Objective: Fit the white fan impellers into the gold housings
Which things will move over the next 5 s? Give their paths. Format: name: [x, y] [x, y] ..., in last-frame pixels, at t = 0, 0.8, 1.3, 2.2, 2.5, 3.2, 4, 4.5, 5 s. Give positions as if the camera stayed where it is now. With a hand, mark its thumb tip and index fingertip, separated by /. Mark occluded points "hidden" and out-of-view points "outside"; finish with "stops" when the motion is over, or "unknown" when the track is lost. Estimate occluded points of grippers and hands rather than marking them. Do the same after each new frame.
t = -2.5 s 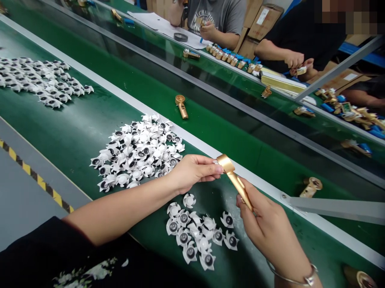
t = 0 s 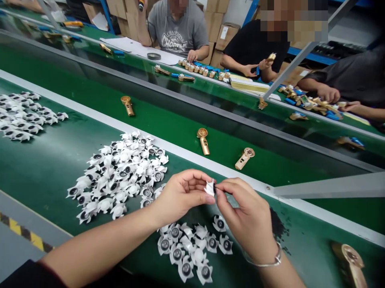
gold housing: [244, 158] [227, 148] [208, 173] [202, 179] [229, 157] [211, 145] stops
white fan impeller: [209, 188] [195, 169] [194, 171] [194, 175] hidden hidden hidden hidden hidden
left hand: [217, 202]/[212, 183] [204, 176]/[196, 164] [205, 180]/[200, 165] [206, 182]/[198, 156] [169, 192]/[153, 153] [159, 231]/[169, 221] [159, 243]/[172, 230] [172, 248]/[172, 240] [195, 246]/[197, 240]
right hand: [221, 190]/[216, 192] [221, 149]/[225, 148] [206, 181]/[212, 190] [201, 188]/[205, 192] [229, 160]/[231, 165] [204, 243]/[193, 235] [190, 228]/[186, 223] [201, 264]/[203, 257] [210, 258]/[207, 257]

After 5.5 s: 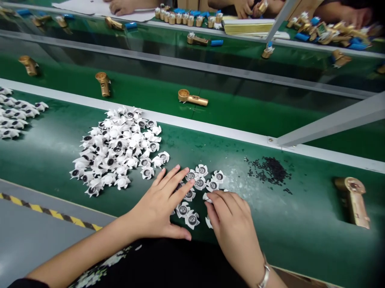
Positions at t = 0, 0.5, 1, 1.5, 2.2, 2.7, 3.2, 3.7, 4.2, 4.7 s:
left hand: [190, 239]/[194, 181] [213, 235]/[219, 183] [233, 221]/[242, 182] [241, 223]/[240, 178] [228, 168]/[230, 157] [231, 172]/[228, 168] [228, 171]/[225, 173] [230, 172]/[228, 170] [220, 163]/[221, 154] [218, 164]/[214, 165]
right hand: [212, 203]/[206, 195] [242, 192]/[254, 169] [236, 200]/[245, 168] [258, 194]/[261, 167] [260, 181]/[256, 180] [238, 169]/[239, 171] [234, 170]/[234, 170] [258, 178]/[256, 175] [255, 178]/[252, 180] [220, 162]/[223, 164]

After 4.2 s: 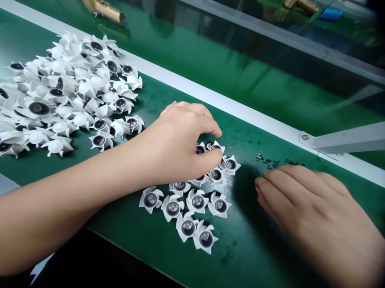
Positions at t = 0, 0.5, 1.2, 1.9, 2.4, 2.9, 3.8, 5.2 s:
left hand: [217, 151]/[224, 138] [214, 153]/[208, 154] [214, 154]/[209, 158] [193, 152]/[203, 140] [190, 151]/[194, 155] [198, 155]/[198, 148] [210, 175]/[214, 149] [218, 184]/[225, 140]
right hand: [271, 191]/[262, 191] [218, 151]/[222, 156] [272, 185]/[269, 180] [241, 177]/[242, 175] [198, 156]/[203, 159] [258, 180]/[258, 171] [236, 184]/[242, 190] [271, 211]/[260, 195]

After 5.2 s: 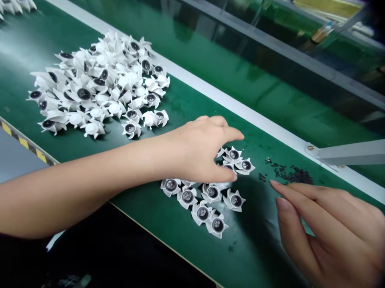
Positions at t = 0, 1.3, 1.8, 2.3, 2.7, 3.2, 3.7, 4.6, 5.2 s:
gold housing: hidden hidden hidden [337, 124] [337, 124] [337, 124] [337, 124] [295, 101] [272, 124]
white fan impeller: hidden hidden hidden [185, 152] [195, 144] [222, 142] [218, 142] [224, 126] [252, 67]
bunch of white fan impellers: [237, 162] [236, 118] outside hidden hidden hidden hidden hidden hidden
left hand: [234, 175]/[241, 139] [238, 125]/[245, 103] outside [130, 118]/[150, 99] [187, 144]/[193, 140] [216, 145]/[223, 137] [214, 142]/[219, 143] [220, 138]/[220, 129] [237, 100]/[273, 72]

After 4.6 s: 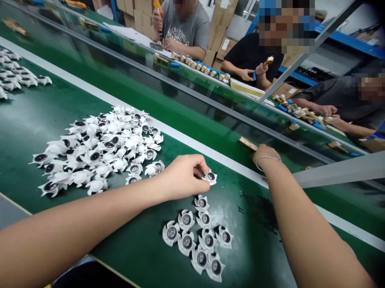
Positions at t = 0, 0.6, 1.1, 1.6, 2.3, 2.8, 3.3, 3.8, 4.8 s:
gold housing: [250, 145] [239, 170] [240, 168] [237, 170] [245, 148] [163, 98] stops
gold housing: [295, 155] [295, 155] [295, 155] [295, 155] [295, 155] [295, 155] [295, 155] [295, 155] [249, 164]
white fan impeller: [209, 177] [219, 166] [223, 167] [221, 171] hidden hidden hidden hidden hidden
white fan impeller: [202, 202] [202, 202] [202, 202] [202, 202] [202, 202] [209, 186] [214, 182] [220, 181] [213, 146]
left hand: [207, 184]/[206, 177] [215, 172]/[227, 163] [220, 176]/[233, 161] [222, 185]/[231, 166] [209, 207]/[213, 188] [207, 192]/[207, 180] [211, 189]/[215, 179] [222, 192]/[221, 177] [218, 152]/[212, 147]
right hand: [249, 146]/[255, 145] [234, 184]/[231, 158] [233, 182]/[227, 155] [229, 187]/[223, 158] [239, 151]/[244, 145] [248, 218]/[244, 216] [230, 187]/[230, 193] [226, 183]/[224, 187] unknown

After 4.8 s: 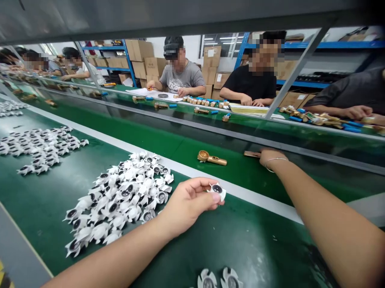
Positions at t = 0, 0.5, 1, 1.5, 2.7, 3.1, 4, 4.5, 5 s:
gold housing: [266, 203] [249, 207] [244, 206] [235, 221] [254, 173] stops
white fan impeller: [217, 190] [219, 203] [216, 214] [214, 221] hidden hidden hidden hidden hidden
white fan impeller: [231, 280] [231, 280] [231, 280] [231, 280] [231, 280] [231, 280] [231, 280] [224, 249] [218, 223]
left hand: [224, 195]/[219, 186] [230, 220]/[223, 191] [232, 231]/[229, 203] [230, 243]/[226, 185] unknown

